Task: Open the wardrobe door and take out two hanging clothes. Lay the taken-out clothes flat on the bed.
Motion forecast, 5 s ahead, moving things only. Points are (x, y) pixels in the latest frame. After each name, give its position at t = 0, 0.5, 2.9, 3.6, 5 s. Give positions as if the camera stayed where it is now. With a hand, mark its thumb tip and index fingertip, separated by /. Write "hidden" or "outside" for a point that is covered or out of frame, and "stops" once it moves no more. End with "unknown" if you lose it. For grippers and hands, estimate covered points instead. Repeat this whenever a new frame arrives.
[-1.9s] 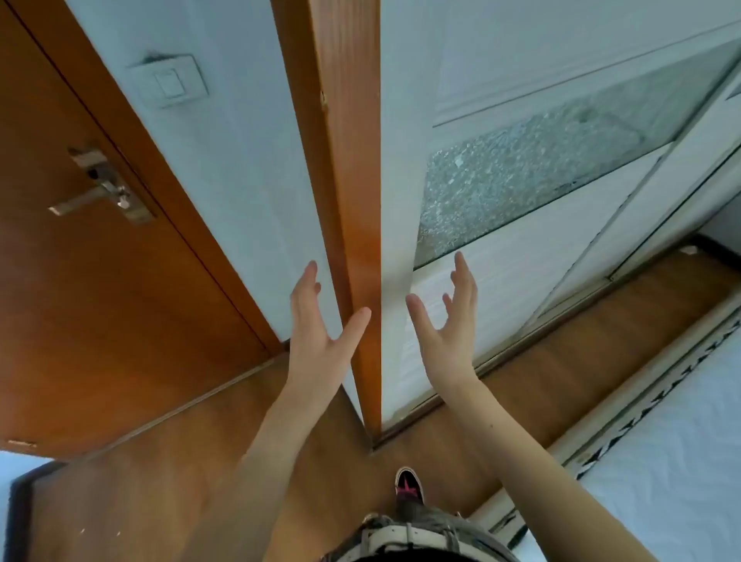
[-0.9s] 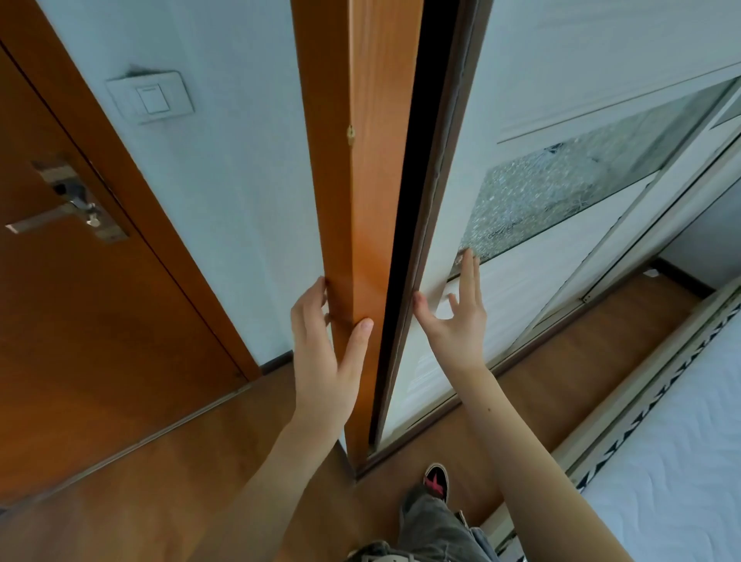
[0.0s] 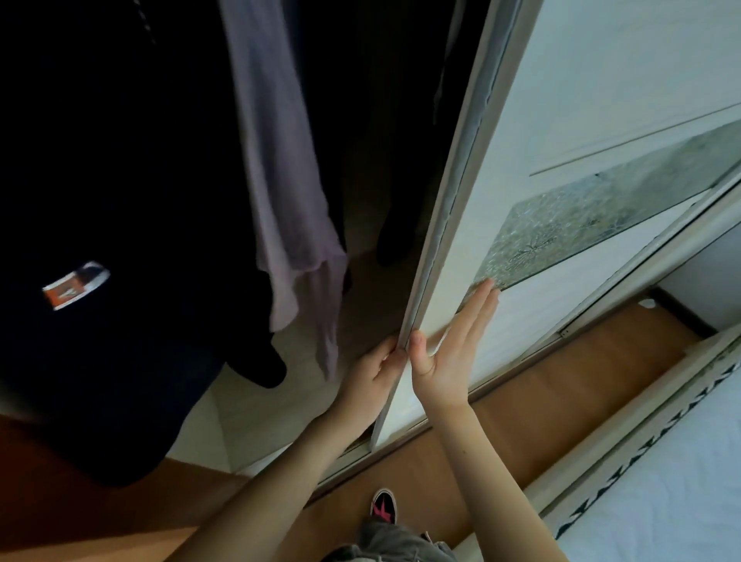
white sliding wardrobe door: (591, 226) (693, 184) hidden (483, 428) (483, 428)
navy shorts on purple hanger: (93, 313) (93, 313) (62, 155) (177, 396) (680, 499)
black Li-Ning T-shirt on blue hanger: (203, 197) (203, 197) (187, 93) (279, 434) outside
left hand: (405, 347)/(418, 335) (514, 290)/(519, 285) outside (46, 354)/(79, 378) outside
right hand: (416, 317)/(481, 287) (537, 260)/(583, 239) outside (256, 284)/(233, 329) outside

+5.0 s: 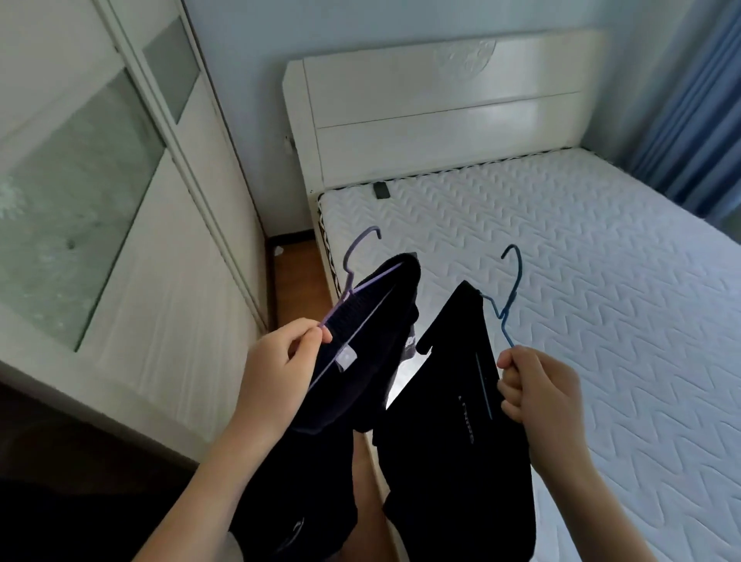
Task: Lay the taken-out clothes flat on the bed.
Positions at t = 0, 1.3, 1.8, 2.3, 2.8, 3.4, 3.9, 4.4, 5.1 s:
navy shorts on purple hanger: (318, 429) hidden hidden hidden (440, 329) (450, 323) (439, 314) stops
black Li-Ning T-shirt on blue hanger: (457, 463) hidden hidden hidden (529, 422) (505, 438) outside outside (561, 536)

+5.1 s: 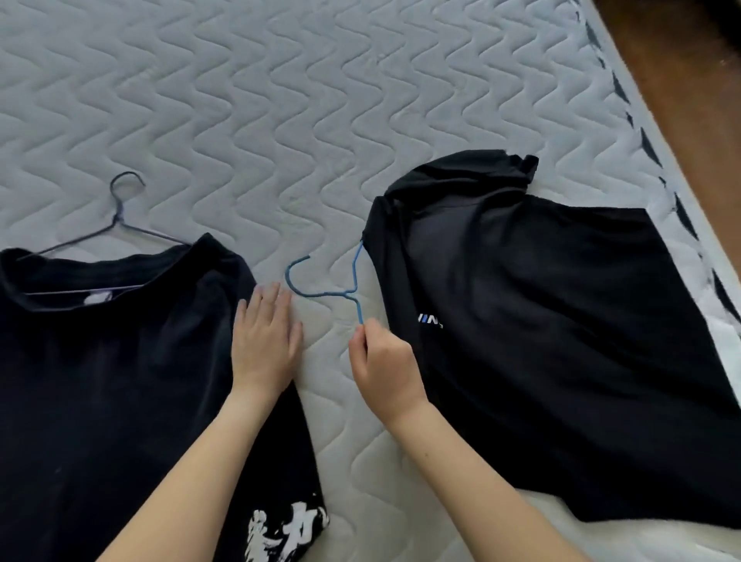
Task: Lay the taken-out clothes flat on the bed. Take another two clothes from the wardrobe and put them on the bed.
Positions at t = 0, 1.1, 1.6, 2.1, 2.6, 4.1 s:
black Li-Ning T-shirt on blue hanger: (556, 348) (510, 337) (551, 375) stops
left hand: (292, 325)/(280, 301) (252, 353)/(246, 324) (54, 469)/(124, 412) unknown
right hand: (362, 331)/(365, 351) (318, 394)/(326, 399) (607, 545)/outside unknown

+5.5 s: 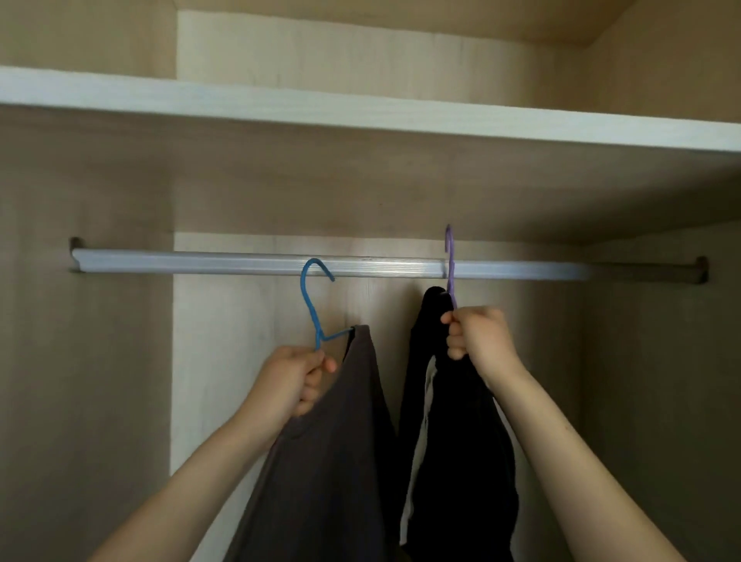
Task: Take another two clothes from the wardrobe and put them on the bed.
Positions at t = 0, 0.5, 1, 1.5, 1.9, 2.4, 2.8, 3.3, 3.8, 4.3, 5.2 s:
mauve T-shirt on blue hanger: (330, 475) outside hidden hidden hidden hidden hidden hidden hidden hidden hidden
black drawstring trousers on purple hanger: (457, 452) outside hidden hidden hidden hidden hidden hidden hidden hidden hidden
left hand: (318, 355)/(329, 369) outside unknown
right hand: (457, 319)/(445, 321) outside unknown

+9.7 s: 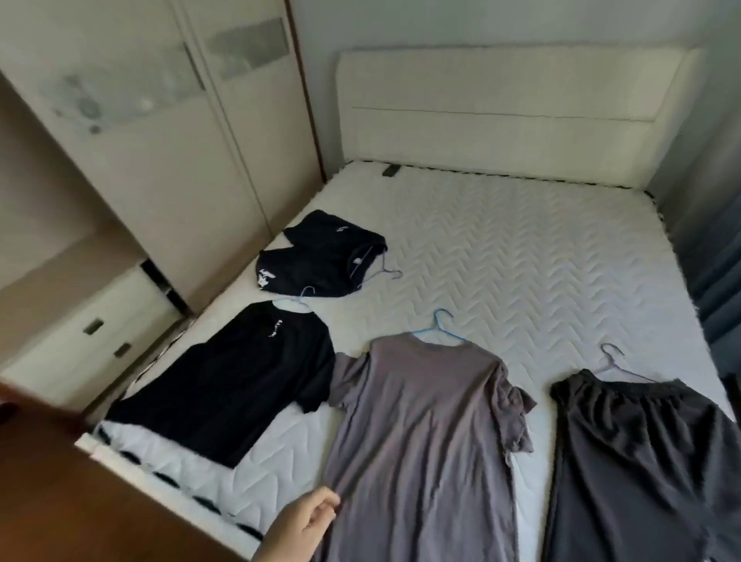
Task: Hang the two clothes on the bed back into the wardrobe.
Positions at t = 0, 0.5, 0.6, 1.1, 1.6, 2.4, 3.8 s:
black Li-Ning T-shirt on blue hanger: (237, 377) (237, 377) (237, 377) (237, 377) (237, 377) (287, 421) (101, 512)

